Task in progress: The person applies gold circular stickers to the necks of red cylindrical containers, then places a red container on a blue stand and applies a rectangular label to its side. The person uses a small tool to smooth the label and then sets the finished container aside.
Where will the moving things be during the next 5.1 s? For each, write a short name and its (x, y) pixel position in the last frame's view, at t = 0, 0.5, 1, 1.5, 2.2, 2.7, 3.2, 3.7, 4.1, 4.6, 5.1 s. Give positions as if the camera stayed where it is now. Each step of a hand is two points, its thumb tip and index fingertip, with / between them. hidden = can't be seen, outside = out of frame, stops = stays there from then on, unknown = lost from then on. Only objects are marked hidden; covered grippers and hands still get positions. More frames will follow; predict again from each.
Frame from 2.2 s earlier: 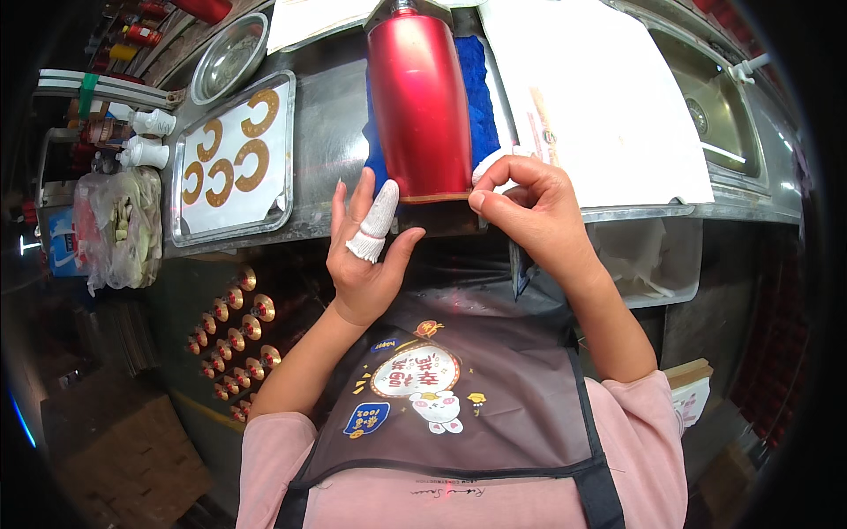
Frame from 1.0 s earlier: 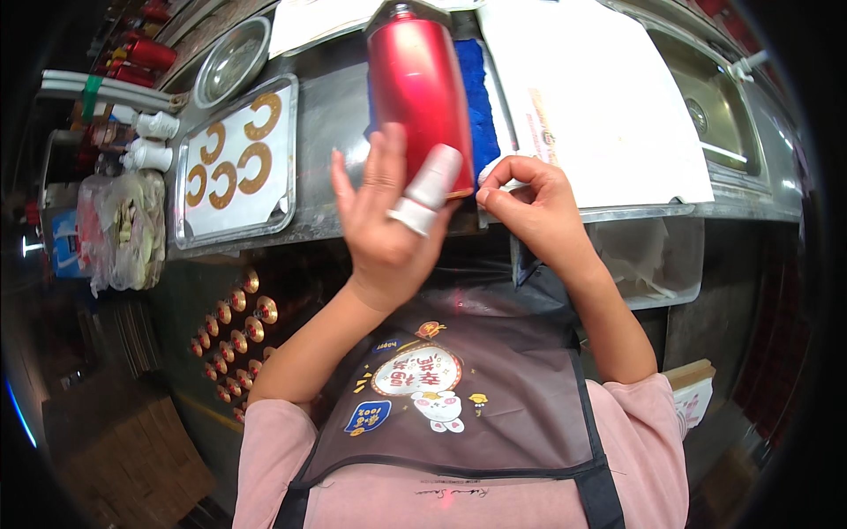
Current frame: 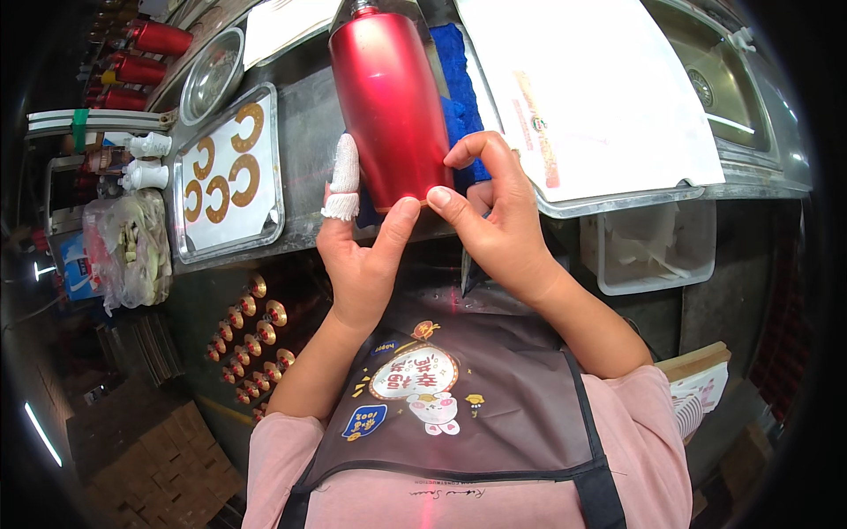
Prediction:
red metallic bottle: (390, 108) (388, 111) (388, 110) (389, 112) (387, 109) (393, 106) (392, 104) (383, 96) (398, 107) (402, 100) (407, 105)
dark blue squeegee card: (467, 270) (462, 277) (463, 269) (465, 265) (465, 269) (460, 263) (485, 264) hidden hidden hidden hidden
left hand: (409, 204)/(357, 144) (395, 201)/(346, 139) (400, 201)/(349, 139) (414, 196)/(358, 136) (427, 233)/(362, 172) (415, 239)/(396, 194) (436, 223)/(444, 184) (436, 182)/(423, 127) (422, 202)/(371, 139) (420, 191)/(371, 138) (418, 211)/(352, 148)
right hand: (436, 195)/(452, 163) (435, 206)/(438, 171) (437, 194)/(439, 169) (446, 185)/(444, 165) (435, 196)/(440, 165) (441, 188)/(446, 158) (482, 192)/(464, 160) (471, 233)/(460, 201) (476, 233)/(466, 202) (471, 231)/(424, 217) (493, 214)/(488, 196)

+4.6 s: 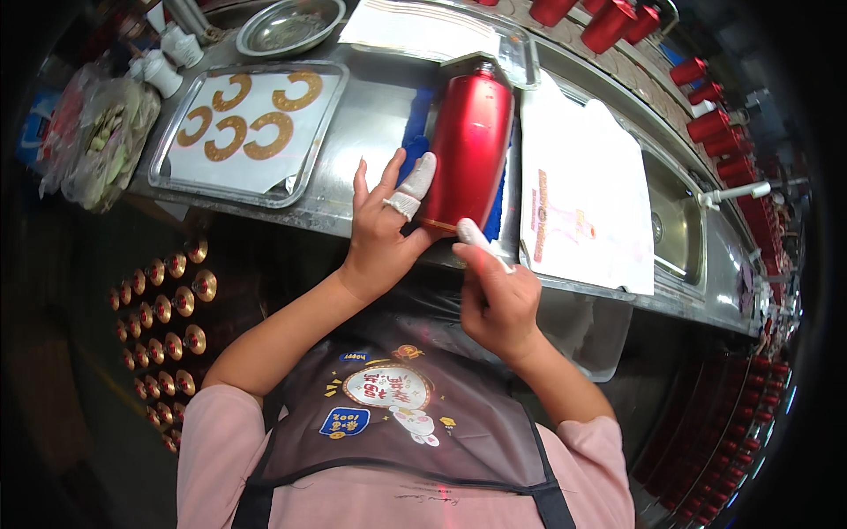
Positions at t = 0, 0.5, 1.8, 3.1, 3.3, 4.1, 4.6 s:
clear label with gold lettering: (564, 221) (564, 221) (605, 190) (629, 192) (633, 195) (559, 41) (505, 143)
dark blue squeegee card: hidden hidden (656, 240) (654, 240) (656, 230) (656, 122) hidden
left hand: (443, 226)/(435, 164) (430, 242)/(415, 163) (457, 237)/(451, 153) (457, 240)/(455, 157) (464, 242)/(458, 155) (466, 32)/(482, 73) (433, 158)/(423, 124)
right hand: (477, 273)/(458, 245) (500, 266)/(504, 250) (640, 202)/(641, 214) (653, 204)/(654, 212) (650, 185)/(648, 193) (631, 33)/(607, 34) (550, 193)/(537, 204)

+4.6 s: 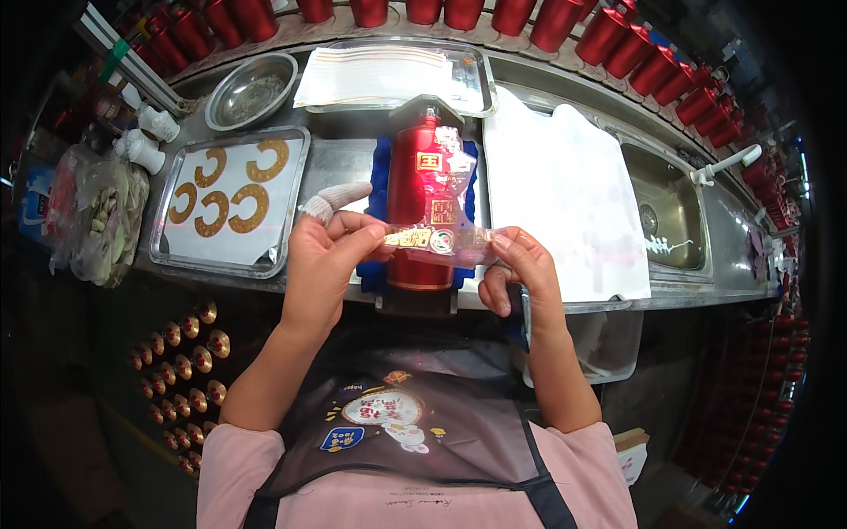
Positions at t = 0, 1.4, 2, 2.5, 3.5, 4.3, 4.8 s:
clear label with gold lettering: (441, 198) (420, 209) (429, 206) stops
left hand: (378, 225)/(368, 189) (415, 300)/(385, 187) (423, 268)/(425, 196) (419, 266)/(415, 192) (421, 266)/(415, 190) (404, 261)/(377, 171) (400, 252)/(374, 167)
right hand: (499, 233)/(489, 244) (429, 249)/(441, 178) (433, 248)/(437, 183) (427, 250)/(434, 182) (431, 244)/(441, 177) (453, 263)/(461, 181) (445, 271)/(463, 179)

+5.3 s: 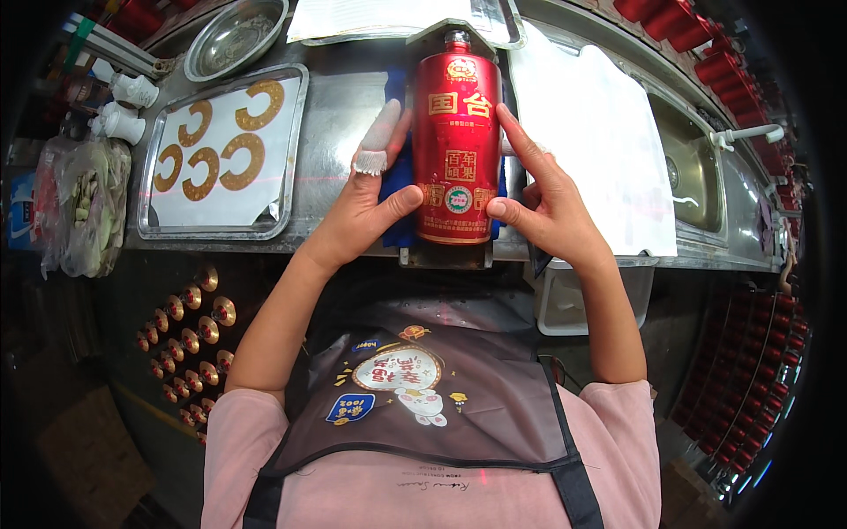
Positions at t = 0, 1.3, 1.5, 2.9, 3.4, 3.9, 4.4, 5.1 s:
dark blue squeegee card: hidden (535, 266) (536, 267) hidden (587, 184) (488, 157) (433, 14) (510, 76)
left hand: (424, 194)/(391, 107) (442, 215)/(401, 109) (440, 215)/(398, 108) (449, 223)/(439, 132) (443, 220)/(393, 113) (457, 233)/(408, 123) (458, 231)/(395, 119) (444, 187)/(388, 118)
right hand: (480, 213)/(501, 112) (477, 219)/(480, 127) (475, 221)/(484, 121) (466, 217)/(472, 126) (589, 120)/(566, 111) (492, 143)/(491, 116) (432, 38)/(419, 8) (503, 69)/(514, 45)

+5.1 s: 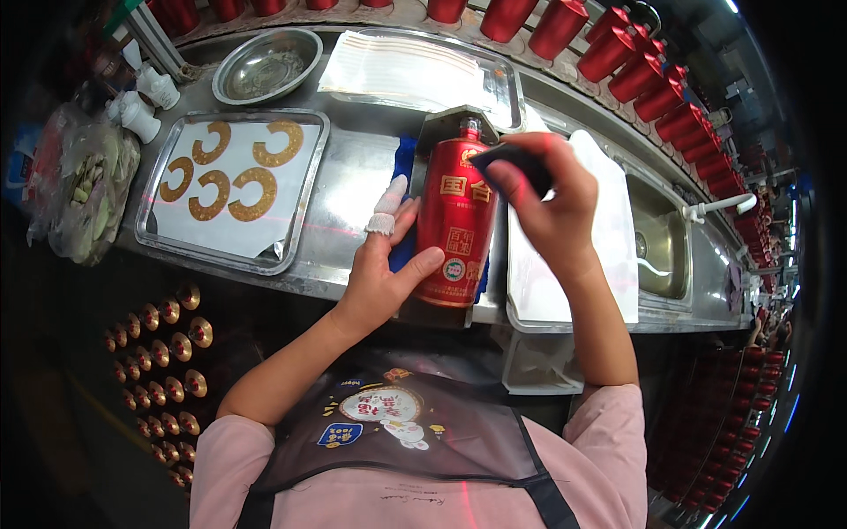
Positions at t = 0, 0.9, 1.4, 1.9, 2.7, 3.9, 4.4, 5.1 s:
red metallic bottle: (458, 218) (458, 216) (455, 220) (454, 219) (443, 209) (457, 212) (453, 220) (446, 222)
clear label with gold lettering: (462, 221) (464, 215) (460, 219) (457, 218) (428, 210) (477, 220) (474, 221) (466, 225)
dark blue squeegee card: (511, 167) (429, 290) (479, 143) (501, 165) (472, 275) (423, 290) (506, 279) (457, 270)
left hand: (439, 253)/(398, 184) (379, 256)/(363, 202) (403, 306)/(398, 205) (443, 294)/(414, 200) (422, 303)/(411, 207) (444, 291)/(436, 219) (456, 313)/(452, 249) (422, 304)/(383, 239)
right hand: (506, 159)/(519, 140) (423, 334)/(411, 323) (458, 166)/(467, 146) (478, 206)/(479, 198) (475, 268)/(491, 266) (437, 295)/(440, 280) (485, 273)/(503, 265) (442, 271)/(429, 254)

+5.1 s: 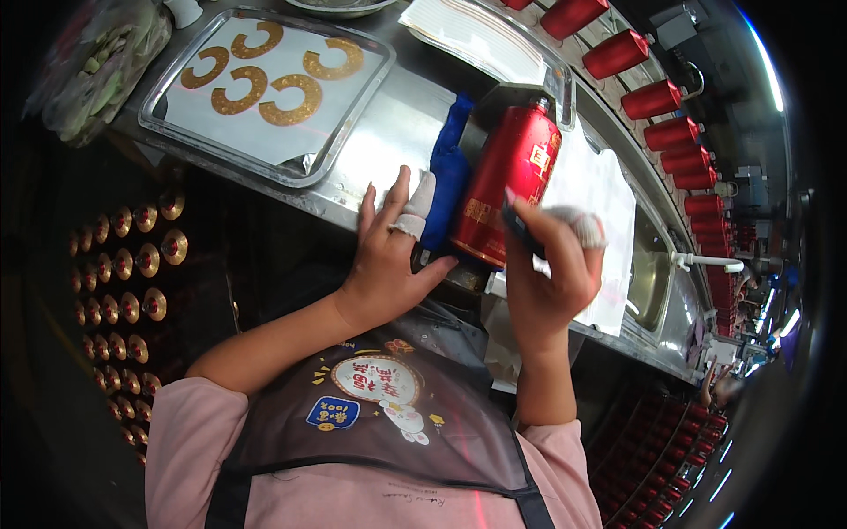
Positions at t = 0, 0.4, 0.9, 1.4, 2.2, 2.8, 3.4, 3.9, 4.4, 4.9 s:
red metallic bottle: (510, 183) (510, 183) (517, 184) (519, 185) (510, 185) (527, 186) (526, 194) (490, 214) (179, 287) (190, 288)
clear label with gold lettering: (531, 189) (531, 189) (535, 192) (526, 188) (498, 178) (519, 185) (522, 183) (485, 219) hidden hidden
dark blue squeegee card: (520, 229) (496, 271) (559, 141) (583, 149) (541, 250) (526, 259) (582, 279) (518, 310) (429, 272) (487, 316)
left hand: (443, 262)/(428, 183) (437, 262)/(432, 171) (486, 265)/(510, 196) (473, 273)/(487, 165) (460, 263)/(466, 147) (487, 246)/(495, 183) (554, 93)/(527, 109) (508, 99)/(486, 101) (183, 280)/(173, 282) (193, 284)/(187, 288)
right hand: (496, 228)/(504, 204) (495, 277)/(505, 264) (545, 154)/(560, 148) (555, 169)/(570, 163) (538, 243)/(541, 251) (524, 239)/(541, 243) (594, 261)/(595, 241) (465, 297)/(526, 221) (397, 281)/(385, 179) (458, 267)/(471, 176)

